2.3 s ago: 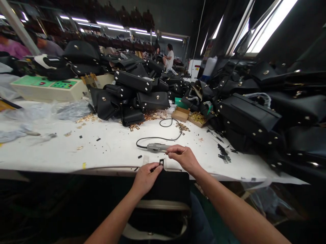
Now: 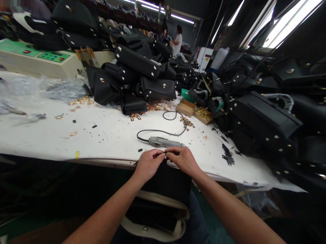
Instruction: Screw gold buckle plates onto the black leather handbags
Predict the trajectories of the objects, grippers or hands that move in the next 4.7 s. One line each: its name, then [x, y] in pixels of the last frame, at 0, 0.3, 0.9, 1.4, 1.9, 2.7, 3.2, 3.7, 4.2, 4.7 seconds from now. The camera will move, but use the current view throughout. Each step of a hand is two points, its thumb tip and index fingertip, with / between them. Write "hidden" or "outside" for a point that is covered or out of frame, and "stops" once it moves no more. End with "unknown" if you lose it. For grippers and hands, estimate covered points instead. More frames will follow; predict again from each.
left hand: [164, 154]/[167, 155] [165, 155]/[167, 154] [166, 155]/[167, 151] [165, 155]/[165, 152] [168, 156]/[166, 151] [171, 155]/[170, 154] [169, 154]/[169, 154] [162, 167]/[164, 163] stops
right hand: [168, 155]/[164, 152] [169, 153]/[163, 151] [168, 154]/[162, 152] [168, 154]/[162, 151] [170, 154]/[166, 151] [172, 156]/[168, 154] [172, 155]/[170, 154] [170, 156]/[167, 155] [167, 154]/[163, 152] [162, 148]/[164, 155]

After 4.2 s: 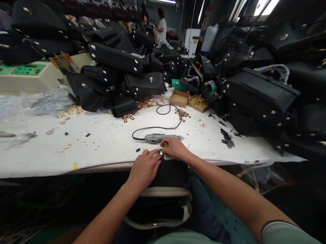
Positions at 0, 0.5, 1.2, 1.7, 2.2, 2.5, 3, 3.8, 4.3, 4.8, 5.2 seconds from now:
black handbag with beige trim: [160, 191] [161, 191] [161, 191] [160, 191] [160, 191] [160, 191] [159, 192] [167, 173] [165, 183] [161, 194] [161, 194]
gold buckle backing plate: hidden hidden hidden hidden hidden hidden hidden hidden [186, 117] [160, 150] [159, 152]
right hand: [165, 150]/[161, 148] [159, 145]/[162, 151] [165, 155]/[162, 152] [164, 155]/[161, 150] [163, 155]/[162, 151] [164, 154]/[162, 151] [164, 156]/[161, 150] [180, 126]/[178, 126] [187, 120]/[186, 120] [162, 151]/[158, 152] [159, 150]/[159, 149]

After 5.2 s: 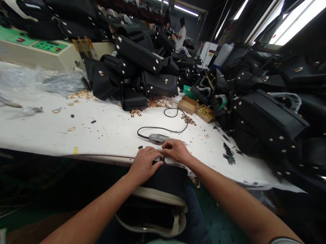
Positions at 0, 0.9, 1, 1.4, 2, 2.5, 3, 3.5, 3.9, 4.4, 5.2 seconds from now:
gray electric screwdriver: [164, 140] [164, 140] [164, 140] [164, 140] [164, 140] [164, 140] [163, 139] [230, 115] [225, 119] [226, 120] [228, 121]
black handbag with beige trim: [157, 197] [157, 196] [157, 196] [156, 196] [166, 182] [167, 178] [168, 176] [169, 175] [169, 175] [169, 175] [169, 178]
right hand: [162, 151]/[162, 151] [166, 151]/[163, 153] [166, 151]/[163, 153] [166, 152]/[163, 153] [197, 141]/[195, 140] [212, 138]/[209, 137] [166, 146]/[168, 136] [227, 113]/[225, 115] [220, 114]/[220, 118] [221, 115]/[220, 119] [223, 115]/[221, 119]

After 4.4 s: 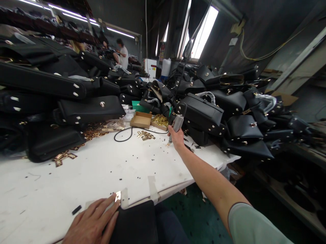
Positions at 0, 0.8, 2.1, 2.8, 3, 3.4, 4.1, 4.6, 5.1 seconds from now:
gray electric screwdriver: [176, 127] [176, 129] [133, 169] [134, 169] [134, 169] [134, 169] [134, 159] [125, 163] [117, 168]
black handbag with beige trim: [134, 225] [131, 234] outside outside outside outside outside stops
gold buckle backing plate: [118, 197] [118, 198] [116, 203] stops
right hand: [169, 125]/[172, 128] [168, 126]/[170, 129] [117, 170]/[123, 174] [118, 171]/[123, 174] [118, 170]/[124, 173] [118, 172]/[122, 176] [117, 164]/[121, 165] [104, 173]/[110, 175] [98, 182]/[105, 187]

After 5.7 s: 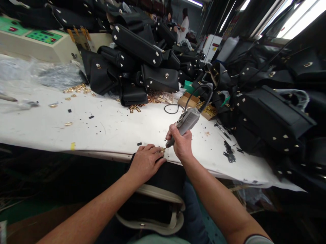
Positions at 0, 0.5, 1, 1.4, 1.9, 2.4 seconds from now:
gray electric screwdriver: [183, 127] [185, 132] [185, 131] [184, 132] [183, 132] [178, 132]
right hand: [172, 126]/[170, 131] [174, 128]/[172, 136] [173, 128]/[171, 133] [172, 129]/[171, 135] [171, 129]/[170, 135] [165, 132]/[165, 138]

